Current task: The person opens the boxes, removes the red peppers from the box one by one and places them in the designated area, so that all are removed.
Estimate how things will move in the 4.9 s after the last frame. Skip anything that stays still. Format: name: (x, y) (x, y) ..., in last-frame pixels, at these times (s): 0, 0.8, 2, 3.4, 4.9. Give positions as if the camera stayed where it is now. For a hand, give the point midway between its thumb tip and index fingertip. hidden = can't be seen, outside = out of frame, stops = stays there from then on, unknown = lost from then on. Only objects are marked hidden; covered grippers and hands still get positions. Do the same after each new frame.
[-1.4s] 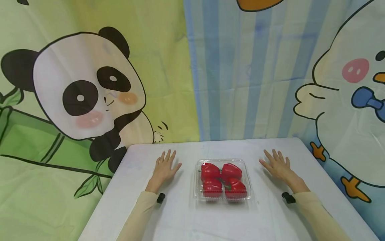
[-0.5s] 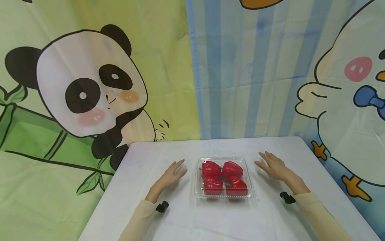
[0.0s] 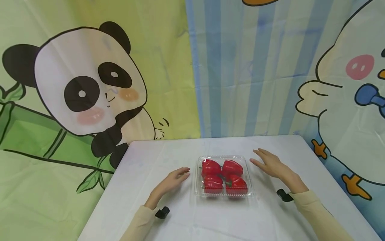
left hand: (188, 173) (192, 188) (194, 194) stops
right hand: (251, 157) (238, 158) (200, 189) (194, 197) (193, 196)

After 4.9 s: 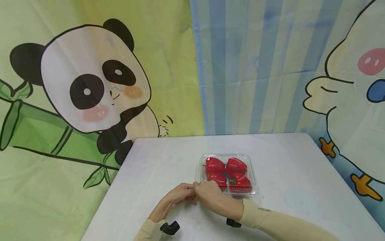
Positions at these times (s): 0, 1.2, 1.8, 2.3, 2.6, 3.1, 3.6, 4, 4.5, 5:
clear plastic clamshell box: (227, 174) (227, 173) (228, 173) (227, 173) (227, 173) (227, 173) (227, 171) (227, 169) (227, 167) (227, 165)
left hand: (199, 194) (197, 178) (199, 174) (200, 170) unknown
right hand: (196, 193) (205, 192) (224, 188) (239, 186) (246, 192) (253, 187) (256, 168) (254, 156) (253, 145) (251, 145)

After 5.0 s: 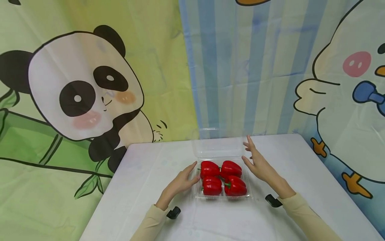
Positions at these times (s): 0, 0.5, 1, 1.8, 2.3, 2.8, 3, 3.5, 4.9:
right hand: (245, 148) (241, 152) (240, 154) (240, 155) (240, 156) (240, 157) (239, 158) (238, 158) (231, 171)

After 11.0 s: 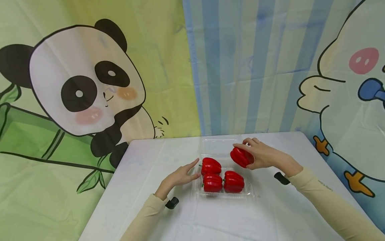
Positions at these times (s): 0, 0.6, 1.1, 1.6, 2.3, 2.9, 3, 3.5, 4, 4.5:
red bell pepper: (242, 157) (248, 153) (254, 151) stops
right hand: (241, 158) (247, 155) (253, 152) stops

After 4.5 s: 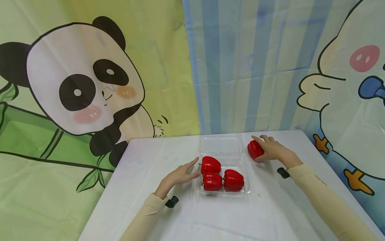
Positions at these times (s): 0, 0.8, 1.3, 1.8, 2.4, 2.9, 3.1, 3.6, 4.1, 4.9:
right hand: (253, 149) (253, 149) (252, 150) (249, 151) (245, 154) (241, 158) (239, 161) (237, 166) (235, 177) (233, 184)

